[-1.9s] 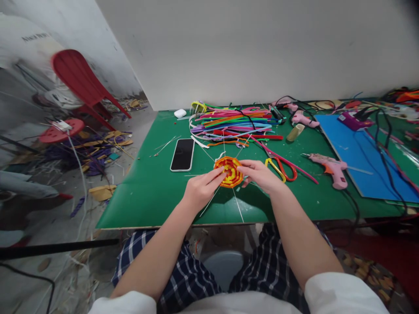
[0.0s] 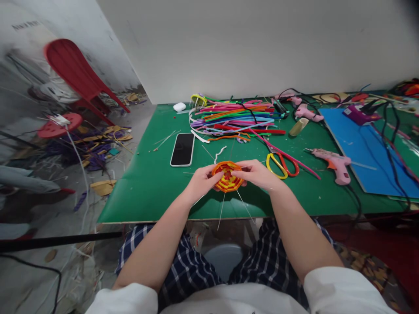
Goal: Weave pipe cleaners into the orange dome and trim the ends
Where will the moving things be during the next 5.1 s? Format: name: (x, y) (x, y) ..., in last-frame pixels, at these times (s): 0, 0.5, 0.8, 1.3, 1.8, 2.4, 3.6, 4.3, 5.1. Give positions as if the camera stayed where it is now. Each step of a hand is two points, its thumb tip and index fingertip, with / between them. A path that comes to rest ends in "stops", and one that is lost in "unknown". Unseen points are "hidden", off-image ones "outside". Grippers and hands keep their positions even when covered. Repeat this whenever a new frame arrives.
orange, red and yellow woven pipe cleaner dome with wire spokes: (227, 176) (225, 173) (231, 177) (228, 166) (224, 172) (222, 172) (223, 172) (225, 171) (200, 160)
left hand: (224, 173)/(227, 168) (216, 173)/(223, 162) (219, 183)/(231, 171) (203, 167)/(208, 150) (223, 190)/(220, 151) (227, 188)/(222, 152) (219, 184)/(219, 160) (216, 176)/(215, 159) (190, 163)/(189, 142)
right hand: (233, 173)/(226, 170) (239, 175)/(237, 177) (244, 178)/(233, 170) (243, 167)/(236, 158) (239, 171)/(232, 159) (237, 171)/(230, 159) (226, 187)/(221, 159) (224, 183)/(226, 149) (219, 177)/(216, 167)

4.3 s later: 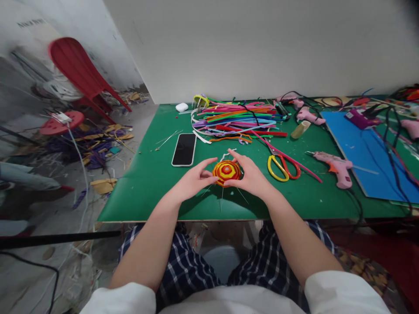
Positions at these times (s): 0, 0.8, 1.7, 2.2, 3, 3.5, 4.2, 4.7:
orange, red and yellow woven pipe cleaner dome with wire spokes: (227, 173) (202, 161) (223, 181) (223, 182) (223, 183) (224, 183) (227, 168) (226, 169)
left hand: (218, 177)/(217, 159) (193, 164)/(192, 142) (215, 183)/(220, 161) (218, 184)/(219, 161) (218, 187)/(220, 159) (214, 185)/(219, 158) (222, 172)/(213, 150) (223, 172)/(215, 152)
right hand: (225, 184)/(228, 150) (220, 178)/(218, 168) (229, 178)/(222, 166) (229, 179)/(222, 162) (228, 180)/(222, 163) (229, 181)/(222, 162) (235, 165)/(232, 152) (232, 168)/(229, 155)

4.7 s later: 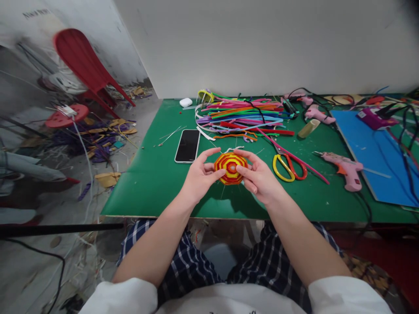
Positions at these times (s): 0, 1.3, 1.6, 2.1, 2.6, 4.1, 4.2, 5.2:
orange, red and yellow woven pipe cleaner dome with wire spokes: (230, 167) (230, 164) (231, 163) (231, 164) (226, 166) (233, 166) (231, 166) (239, 155)
left hand: (228, 170)/(220, 149) (232, 169)/(219, 151) (230, 168)/(220, 148) (229, 169)/(215, 143) (218, 170)/(205, 134) (232, 172)/(222, 146) (232, 172)/(222, 148) (234, 168)/(234, 165)
right hand: (238, 166)/(235, 153) (238, 161)/(238, 161) (244, 158)/(242, 161) (240, 163)/(238, 166) (264, 156)/(261, 150) (239, 166)/(238, 150) (238, 168)/(237, 151) (248, 158)/(251, 142)

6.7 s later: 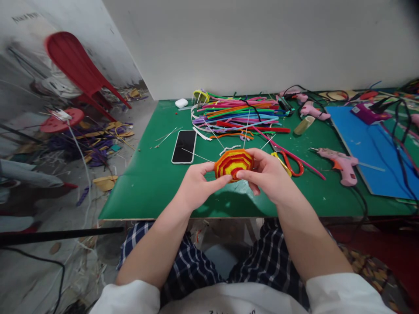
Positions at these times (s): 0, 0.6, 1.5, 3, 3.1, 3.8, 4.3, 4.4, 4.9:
orange, red and yellow woven pipe cleaner dome with wire spokes: (234, 164) (232, 166) (235, 168) (229, 160) (229, 160) (225, 159) (233, 146) (228, 154) (217, 159)
left hand: (232, 176)/(231, 171) (232, 177)/(230, 170) (222, 172)/(223, 171) (227, 167)/(228, 164) (227, 167)/(228, 164) (218, 164)/(221, 163) (214, 159)/(213, 150) (220, 163)/(216, 145) (218, 161)/(216, 144)
right hand: (237, 173)/(238, 158) (235, 171)/(234, 160) (241, 171)/(238, 161) (236, 160)/(236, 157) (236, 161)/(236, 157) (240, 160)/(239, 163) (248, 156)/(245, 152) (246, 161)/(240, 155) (235, 174)/(220, 167)

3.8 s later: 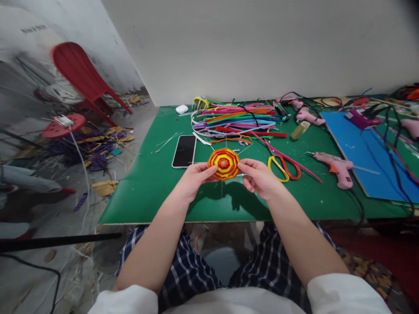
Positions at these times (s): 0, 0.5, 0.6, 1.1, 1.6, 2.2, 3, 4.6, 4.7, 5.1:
orange, red and yellow woven pipe cleaner dome with wire spokes: (224, 163) (232, 151) (227, 158) (216, 163) (206, 158) (222, 167) (230, 188) (225, 173) (229, 169) (233, 156)
left hand: (218, 167)/(221, 167) (213, 163)/(213, 154) (220, 167)/(216, 149) (217, 165)/(215, 149) (203, 158)/(203, 151) (226, 176)/(222, 153) (219, 182)/(227, 170) (221, 176)/(226, 165) (221, 176)/(222, 162) (192, 160)/(197, 144)
right hand: (239, 163)/(237, 167) (246, 160)/(243, 157) (244, 164)/(238, 159) (233, 178)/(219, 171) (245, 178)/(243, 162) (238, 167)/(236, 167) (239, 180)/(230, 164) unknown

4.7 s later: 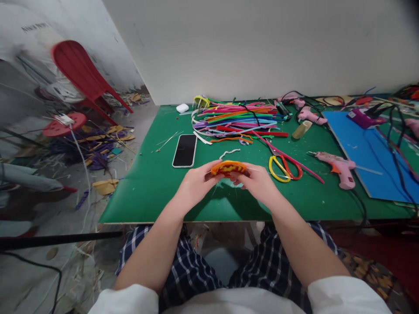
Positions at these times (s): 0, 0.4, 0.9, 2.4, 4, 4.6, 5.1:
orange, red and yellow woven pipe cleaner dome with wire spokes: (229, 168) (234, 156) (231, 158) (229, 162) (233, 164) stops
left hand: (221, 176)/(223, 162) (192, 159)/(197, 144) (204, 162)/(200, 140) (193, 156)/(198, 143) (212, 157)/(213, 153) (220, 129)/(219, 131) (219, 121)/(217, 115)
right hand: (234, 172)/(229, 167) (240, 166)/(235, 165) (238, 165)/(234, 165) (241, 172)/(239, 175) (284, 160)/(278, 159) (291, 157)/(284, 158) (291, 158)/(283, 157)

